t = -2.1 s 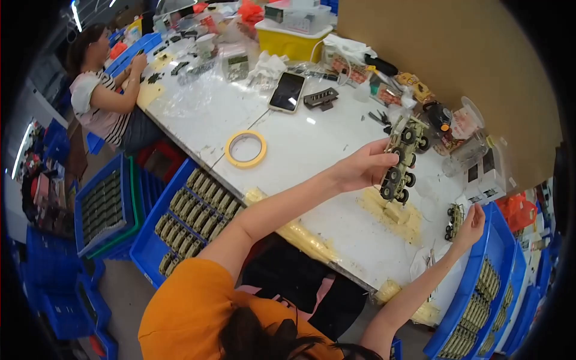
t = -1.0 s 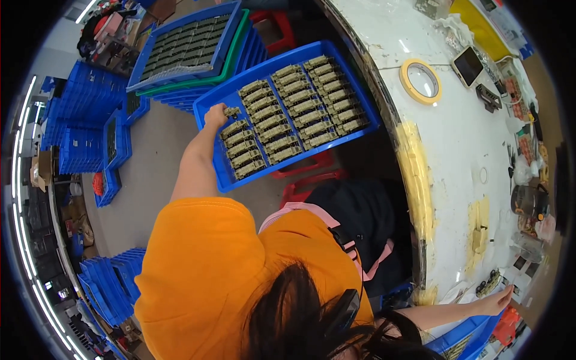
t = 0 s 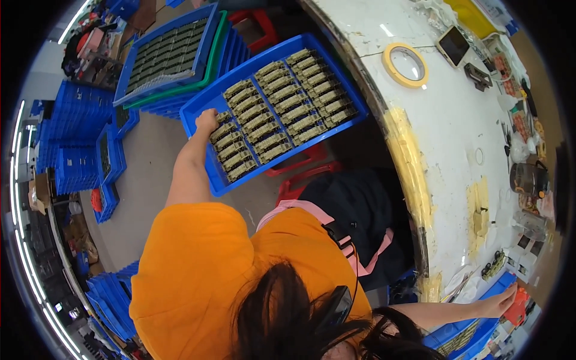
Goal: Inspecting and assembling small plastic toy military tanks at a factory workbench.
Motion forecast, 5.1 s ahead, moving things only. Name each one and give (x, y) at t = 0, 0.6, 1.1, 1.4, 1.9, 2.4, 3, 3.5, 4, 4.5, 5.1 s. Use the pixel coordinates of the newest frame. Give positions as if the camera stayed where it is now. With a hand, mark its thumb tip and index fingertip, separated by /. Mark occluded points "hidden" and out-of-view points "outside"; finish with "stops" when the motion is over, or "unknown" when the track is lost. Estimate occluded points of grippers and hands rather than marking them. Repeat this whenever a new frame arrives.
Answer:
olive toy military truck: hidden hidden hidden (469, 331) (505, 260) (503, 236) (514, 230) (518, 215) (517, 218) (514, 220) (513, 222)
olive toy military truck: (493, 265) (493, 265) (493, 265) (493, 265) (493, 265) (490, 271) (515, 257) (514, 238) (511, 242) stops
left hand: (213, 125)/(214, 115) (358, 72)/(361, 70) (463, 257)/(463, 257) (472, 263)/(472, 265) (492, 268)/(501, 255) (504, 239)/(504, 241) (509, 239)/(516, 229) (512, 226)/(521, 219) (506, 227)/(521, 218) (503, 228)/(518, 220) (502, 228)/(517, 220)
right hand: (514, 287)/(515, 282) (466, 345)/(467, 344) (471, 321)/(467, 327) (471, 322)/(467, 329) (494, 269)/(500, 275) (498, 269)/(494, 278) (524, 261)/(521, 247) (514, 248)/(518, 233) (502, 243)/(518, 235) (499, 243)/(517, 236) unknown

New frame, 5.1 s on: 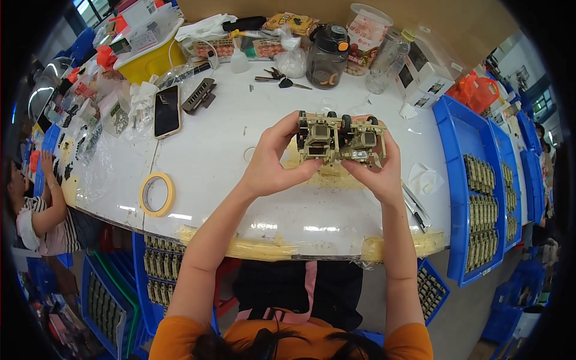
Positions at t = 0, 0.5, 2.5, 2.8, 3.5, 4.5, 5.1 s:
olive toy military truck: (319, 138) (319, 137) hidden (320, 139) (326, 155) (321, 203) (322, 199)
olive toy military truck: (362, 140) (363, 141) hidden hidden (400, 126) (408, 139) (413, 141)

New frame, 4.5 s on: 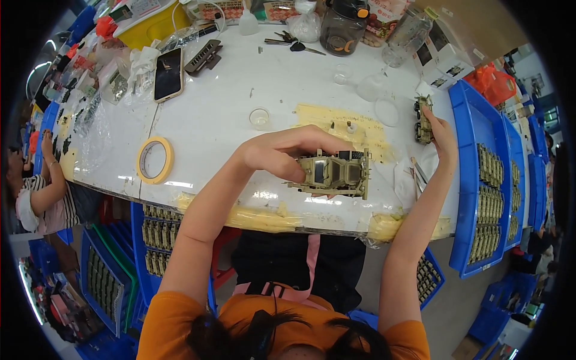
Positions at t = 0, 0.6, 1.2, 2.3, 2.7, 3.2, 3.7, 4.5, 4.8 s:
olive toy military truck: (333, 174) (335, 171) (363, 145) (364, 146) (359, 138) (334, 92) (359, 173) (303, 178) (323, 177)
left hand: (284, 182)/(350, 178) (281, 180)/(344, 180) (339, 168)/(363, 129) unknown
right hand: (426, 108)/(422, 119) (433, 112)/(435, 124) (389, 163)/(367, 115) (381, 159)/(365, 138) (408, 155)/(377, 106) (413, 121)/(400, 98) (439, 192)/(438, 188) (431, 191)/(429, 188) (422, 188)/(420, 185)

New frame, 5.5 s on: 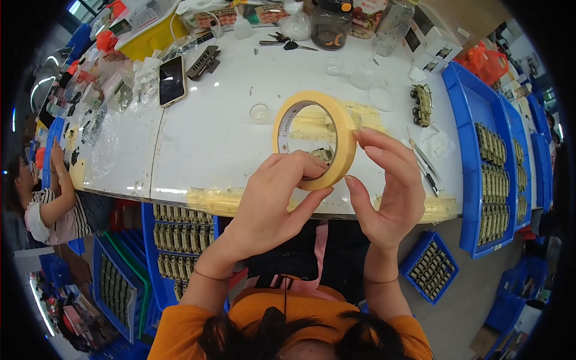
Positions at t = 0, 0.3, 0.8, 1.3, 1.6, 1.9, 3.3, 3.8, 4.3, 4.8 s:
roll of yellow masking tape: (314, 140) (315, 144) (310, 143) (300, 147) (293, 149) (302, 152) (248, 143) (239, 140) (234, 142) (242, 164)
left hand: (319, 191)/(316, 177) (325, 195)/(325, 182) (316, 191)/(321, 182) (314, 193)/(320, 181) (310, 193)/(315, 185) (313, 199)/(319, 192) (273, 183)/(275, 157) (267, 177)/(268, 147) (261, 180)/(262, 157) (263, 190)/(256, 187)
right hand: (354, 175)/(368, 153) (356, 179)/(376, 157) (356, 176)/(360, 168) (346, 180)/(356, 172) (343, 182)/(349, 181) (342, 193)/(355, 194) (295, 185)/(294, 167) (283, 182)/(282, 167) (278, 181)/(278, 174) (268, 191)/(272, 193)

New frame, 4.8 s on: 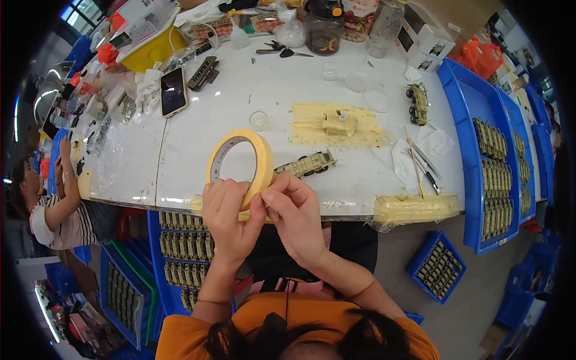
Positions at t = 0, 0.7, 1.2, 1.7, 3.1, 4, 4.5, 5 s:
olive toy military truck: (305, 165) (305, 165) (305, 165) (343, 96) (343, 99) (343, 101) (344, 104) (340, 98)
roll of yellow masking tape: (239, 169) (216, 165) (223, 168) stops
small piece of masking tape: hidden (331, 156) (362, 129) (408, 95) (392, 101) (382, 104) (374, 100) (370, 93)
left hand: (262, 195)/(255, 192) (232, 181)/(227, 174) (302, 178)/(295, 150) (328, 123)/(334, 90) (330, 122)/(339, 88) (329, 124)/(338, 90) (329, 125)/(340, 91) (322, 119)/(334, 87)
right hand: (266, 195)/(270, 197) (331, 161)/(326, 166) (371, 128)/(376, 115) (400, 93)/(402, 94) (397, 103)/(396, 101) (378, 107)/(384, 102) (370, 108)/(380, 98) (388, 92)/(402, 71)

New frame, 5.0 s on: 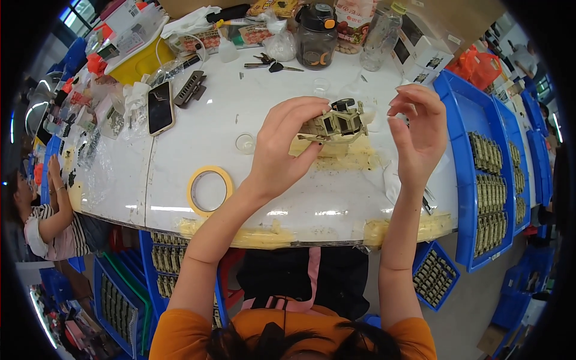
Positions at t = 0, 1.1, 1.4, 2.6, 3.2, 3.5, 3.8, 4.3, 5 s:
olive toy military truck: (333, 124) (219, 101) stops
olive toy military truck: (414, 121) (414, 121) (414, 121) (414, 121) (414, 121) (415, 121) (418, 119) (392, 75) (347, 100)
olive toy military truck: hidden hidden hidden (402, 119) (331, 128) (343, 148) (343, 151) (304, 110) (300, 107)
left hand: (314, 145)/(327, 112) (223, 96)/(203, 91) (234, 99)/(220, 79) (374, 158)/(376, 124) (334, 154)/(332, 106) (338, 175)/(347, 123) (337, 178)/(350, 127) (311, 135)/(316, 92) (309, 126)/(301, 89)
right hand: (385, 119)/(402, 96) (465, 211)/(468, 207) (497, 195)/(498, 193) (401, 141)/(423, 141) (421, 118)/(434, 112) (420, 121)/(429, 127) (418, 119)/(422, 129) (409, 86)/(379, 66) (350, 123)/(347, 87)

